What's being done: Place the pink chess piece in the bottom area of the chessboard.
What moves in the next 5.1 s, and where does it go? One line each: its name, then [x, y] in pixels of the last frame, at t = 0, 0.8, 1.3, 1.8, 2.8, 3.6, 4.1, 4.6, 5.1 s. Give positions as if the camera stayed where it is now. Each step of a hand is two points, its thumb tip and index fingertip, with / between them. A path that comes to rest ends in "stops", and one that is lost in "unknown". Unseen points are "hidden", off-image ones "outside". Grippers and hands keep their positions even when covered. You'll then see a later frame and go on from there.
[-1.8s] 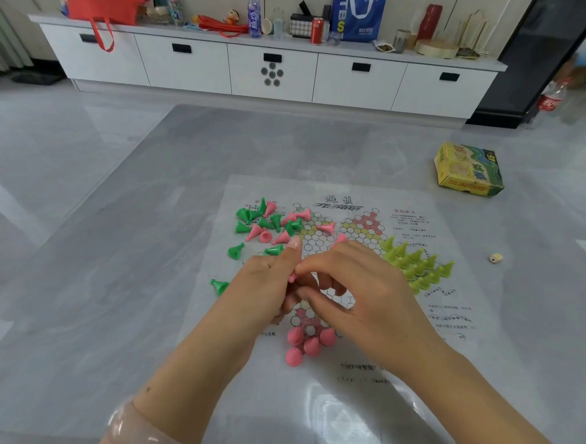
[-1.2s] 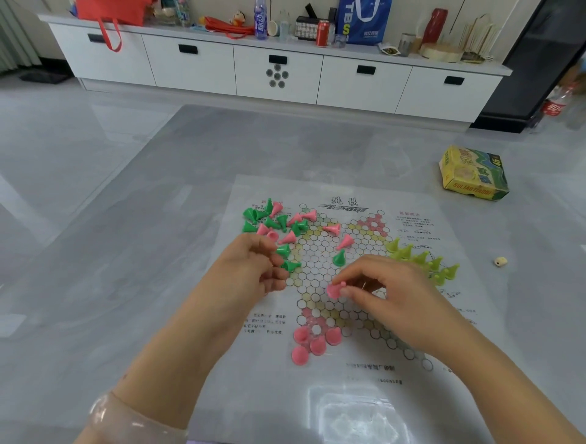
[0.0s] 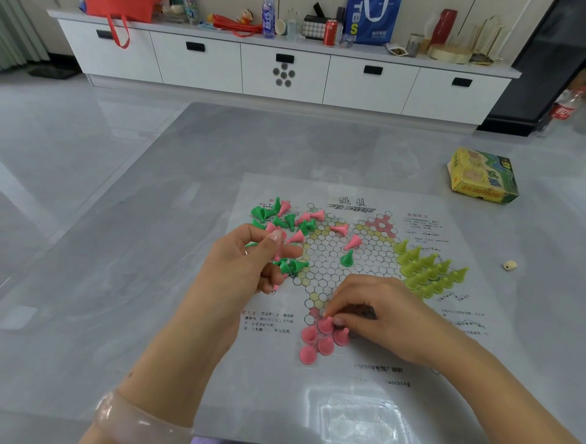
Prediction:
pink cone game piece: [279, 240] [309, 265] [346, 265] [342, 280] [312, 315] stops
pink cone game piece: [276, 287] [276, 287] [276, 287] [287, 277] [273, 259] [317, 265] [368, 244] [413, 230] [410, 228]
pink cone game piece: [297, 237] [297, 237] [297, 237] [297, 237] [297, 237] [297, 237] [297, 237] [293, 220] [289, 206]
pink cone game piece: [270, 228] [270, 228] [270, 228] [270, 228] [270, 228] [270, 228] [270, 228] [262, 235] [254, 242]
pink cone game piece: [281, 234] [281, 234] [281, 234] [281, 234] [281, 234] [281, 234] [281, 234] [272, 235] [263, 236]
left hand: [281, 231]/[282, 246] [311, 249]/[312, 271] [273, 245]/[277, 247] [282, 260]/[283, 247] [268, 249]/[278, 245] [320, 271]/[311, 265] [281, 239]/[281, 244] [297, 229]/[286, 211] [278, 209]/[280, 215]
right hand: [330, 318]/[319, 316] [335, 281]/[324, 259] [347, 272]/[341, 265] [344, 284]/[336, 278] [315, 309]/[306, 305] [317, 278]/[311, 266] [370, 239]/[361, 244] [406, 224]/[401, 229] [405, 219]/[397, 224]

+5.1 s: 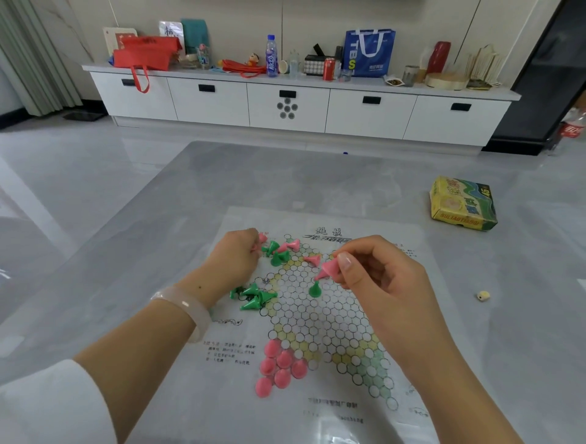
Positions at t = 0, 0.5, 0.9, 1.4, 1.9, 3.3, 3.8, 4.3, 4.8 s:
pink cone game piece: [331, 267] [313, 283] [319, 305] [315, 329] [313, 356] [310, 363] stops
pink cone game piece: [262, 239] [223, 263] [213, 270] [216, 258] [203, 258] [281, 313] [305, 337] [297, 346] [295, 351]
pink cone game piece: [222, 275] [206, 284] [202, 291] [202, 279] [195, 280] [256, 334] [241, 303] [238, 302] [235, 302]
pink cone game piece: [229, 269] [216, 271] [211, 277] hidden hidden hidden hidden hidden hidden
left hand: [252, 242]/[253, 247] [223, 270]/[226, 257] [214, 263]/[222, 259] [217, 256]/[226, 249] [201, 244]/[209, 252] [291, 292]/[288, 319] [243, 299]/[252, 278] [242, 295]/[251, 276] [241, 292]/[248, 275]
right hand: [337, 257]/[329, 262] [321, 276]/[314, 283] [322, 295]/[319, 297] [317, 330]/[313, 327] [312, 358]/[309, 359] [284, 318]/[275, 310] [307, 333]/[297, 331] [299, 331]/[295, 347] [298, 335]/[294, 348]

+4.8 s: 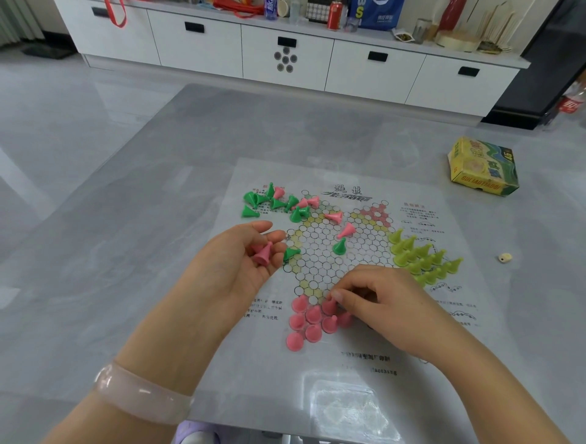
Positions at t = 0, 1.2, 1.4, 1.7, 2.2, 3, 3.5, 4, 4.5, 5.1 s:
pink cone game piece: [263, 255] [314, 258] [313, 255] [306, 253] [323, 285] [316, 296] stops
pink cone game piece: hidden hidden hidden hidden [268, 229] [257, 226] [256, 227] [264, 230] [231, 221] [280, 240]
pink cone game piece: [334, 217] [334, 217] [334, 217] [334, 217] [334, 217] [334, 217] [334, 217] [334, 217] [320, 208] [300, 195]
left hand: [267, 246]/[277, 228] [315, 240]/[340, 235] [316, 238]/[345, 236] [298, 231]/[327, 233] [269, 219]/[283, 219] [259, 213]/[280, 218] [257, 212]/[280, 217] [267, 215]/[280, 211] [237, 210]/[247, 201] [283, 217]/[302, 213]
right hand: [331, 291]/[326, 304] [305, 264]/[306, 255] [308, 259]/[309, 252] [315, 248]/[316, 251] [328, 279]/[326, 280] [319, 281]/[314, 294] [318, 282]/[315, 294] [336, 257]/[327, 263] [319, 213]/[306, 186] [287, 197]/[282, 190]

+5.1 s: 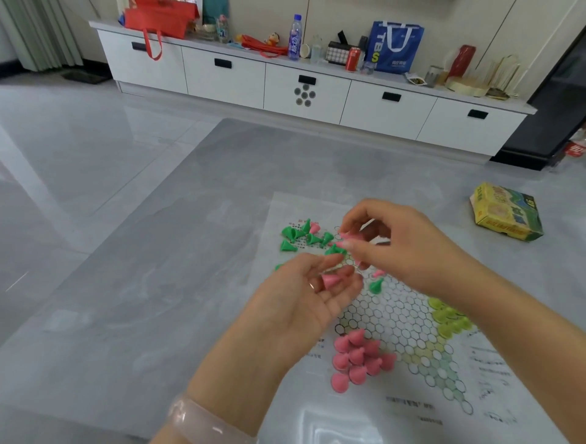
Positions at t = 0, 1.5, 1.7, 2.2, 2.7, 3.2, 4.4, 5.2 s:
pink cone game piece: [331, 280] [349, 296] [348, 296] [307, 269] [298, 266] [329, 274] [326, 261] [350, 276]
pink cone game piece: [349, 238] hidden hidden [311, 278] [302, 277] [323, 283] [401, 350] [401, 354]
pink cone game piece: hidden [365, 266] [366, 266] [347, 318] [341, 326] stops
left hand: [336, 259]/[352, 256] [361, 261]/[387, 275] [360, 261]/[386, 275] [313, 264]/[331, 257] [306, 265]/[323, 256] [331, 262]/[347, 266] [325, 252]/[342, 258] [349, 264]/[366, 270]
right hand: [340, 241]/[339, 235] [382, 267]/[378, 269] [381, 264]/[370, 269] [352, 312]/[351, 323] [345, 316]/[345, 329] [367, 271]/[358, 278] [403, 353]/[398, 351] [409, 306]/[391, 293]

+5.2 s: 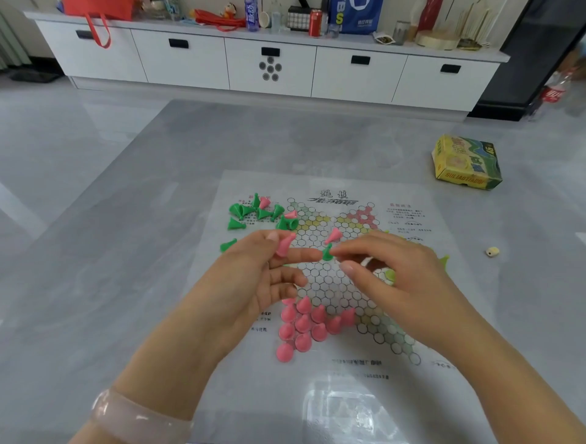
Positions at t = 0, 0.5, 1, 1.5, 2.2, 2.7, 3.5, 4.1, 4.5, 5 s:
pink cone game piece: [285, 244] [270, 247] [246, 253] [221, 237] [236, 232] [253, 239] [255, 242] [287, 251] [303, 255] [324, 266]
pink cone game piece: [291, 215] [291, 215] [291, 215] [307, 233] [338, 269] [343, 290] [333, 306] stops
pink cone game piece: [333, 235] [333, 236] [241, 271] [216, 259] [222, 262] [239, 262] [242, 264] [274, 276] hidden hidden
left hand: [283, 232]/[301, 236] [270, 240]/[286, 233] [250, 239]/[263, 238] [223, 239]/[237, 223] [243, 231]/[251, 218] [256, 236]/[264, 224] [257, 235]/[268, 225] [291, 252]/[293, 231] [297, 261]/[311, 220] [268, 259]/[279, 226]
right hand: [341, 266]/[325, 255] [344, 236]/[322, 226] [270, 212]/[258, 202] [287, 208]/[282, 206] [333, 265]/[331, 264] [338, 281]/[330, 281] [333, 291]/[329, 304] [329, 246]/[316, 260] [313, 240]/[300, 248] [321, 254]/[321, 264]

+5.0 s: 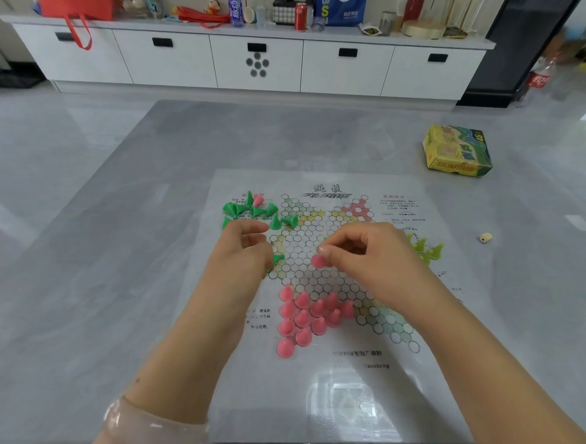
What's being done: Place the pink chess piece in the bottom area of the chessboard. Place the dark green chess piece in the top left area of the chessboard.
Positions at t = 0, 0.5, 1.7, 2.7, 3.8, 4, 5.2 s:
pink cone game piece: [320, 261] [317, 289] stops
pink cone game piece: hidden hidden [292, 252] [303, 278] [298, 285] stops
pink cone game piece: [257, 200] [257, 200] [257, 200] [257, 200] [257, 200] [257, 200] [323, 201]
left hand: [263, 256]/[273, 223] [247, 256]/[264, 238] [297, 257]/[290, 225] [242, 265]/[252, 233] [208, 264]/[234, 241] [201, 252]/[230, 227] [200, 242]/[231, 219]
right hand: [316, 249]/[316, 258] [319, 278]/[315, 286] [299, 243]/[290, 248] [302, 261]/[302, 278] [301, 263]/[297, 276] [315, 247]/[304, 256] [317, 205]/[301, 210]

